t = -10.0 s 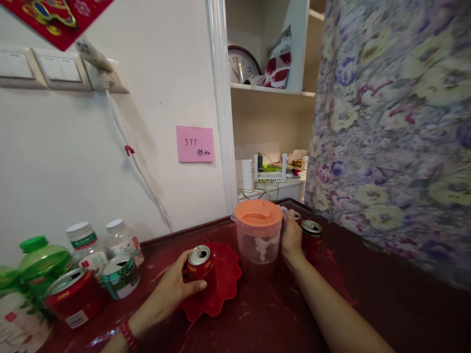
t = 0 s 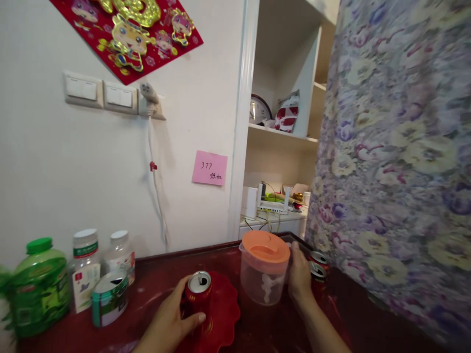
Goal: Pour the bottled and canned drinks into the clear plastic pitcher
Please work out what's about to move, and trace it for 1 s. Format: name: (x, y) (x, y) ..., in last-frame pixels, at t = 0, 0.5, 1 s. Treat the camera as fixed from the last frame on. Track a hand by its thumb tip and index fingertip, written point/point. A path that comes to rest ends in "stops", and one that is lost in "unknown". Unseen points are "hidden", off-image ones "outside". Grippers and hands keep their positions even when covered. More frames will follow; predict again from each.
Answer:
left hand: (202, 310)/(199, 275) (200, 322)/(201, 279) (200, 327)/(201, 281)

